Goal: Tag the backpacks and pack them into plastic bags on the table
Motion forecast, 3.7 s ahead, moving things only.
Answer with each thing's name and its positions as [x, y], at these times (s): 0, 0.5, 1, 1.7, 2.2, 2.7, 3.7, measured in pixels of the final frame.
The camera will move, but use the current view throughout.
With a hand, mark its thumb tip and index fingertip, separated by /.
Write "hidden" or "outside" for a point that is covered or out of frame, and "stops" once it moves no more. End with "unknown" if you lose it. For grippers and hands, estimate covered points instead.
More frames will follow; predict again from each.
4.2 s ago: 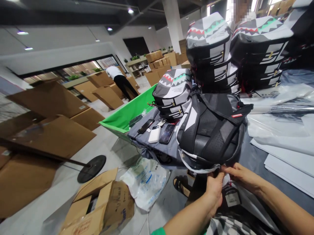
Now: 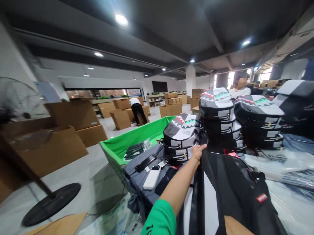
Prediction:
black and white backpack: [228, 199] [233, 198] [229, 202] [232, 208] [236, 216] [236, 217] [227, 205]
left hand: [208, 145]/[205, 151] [234, 166]/[231, 154] [255, 190]/[253, 170] [307, 197]/outside [289, 180]/[286, 177] [258, 182]/[261, 188] [221, 170]/[217, 156]

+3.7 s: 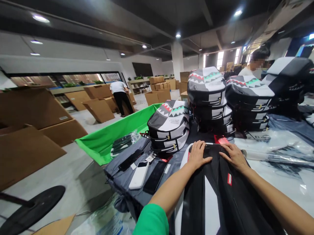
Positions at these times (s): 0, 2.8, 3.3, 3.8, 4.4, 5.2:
black and white backpack: [218, 193] hidden [205, 176] [234, 233] [233, 233] [229, 202]

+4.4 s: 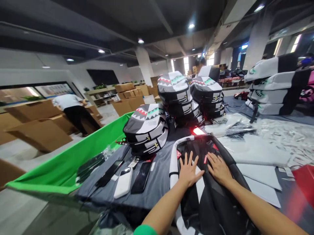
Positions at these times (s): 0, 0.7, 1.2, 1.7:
black and white backpack: [209, 186] [204, 168] [204, 170] [202, 166]
clear plastic bag: hidden [238, 145] [240, 145] [243, 141]
right hand: [209, 164]/[204, 156] [229, 144]/[233, 146] [230, 147]/[235, 148] [241, 114]/[242, 120]

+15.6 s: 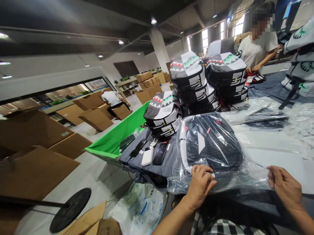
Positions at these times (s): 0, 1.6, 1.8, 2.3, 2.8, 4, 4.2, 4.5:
black and white backpack: [211, 145] [206, 144] [205, 143] [209, 142] [209, 143] [209, 146] stops
clear plastic bag: [213, 153] [206, 152] [205, 151] [211, 149] [211, 149] stops
strip of clear tape: hidden outside outside [217, 163] [219, 171] hidden hidden hidden
left hand: [215, 181]/[212, 180] [213, 167]/[208, 172] [213, 167]/[208, 172] [212, 168]/[209, 171] [214, 170]/[210, 172] [193, 166]/[191, 171] stops
right hand: [268, 167]/[267, 169] outside outside [222, 167]/[225, 163] [225, 174]/[230, 172] unknown

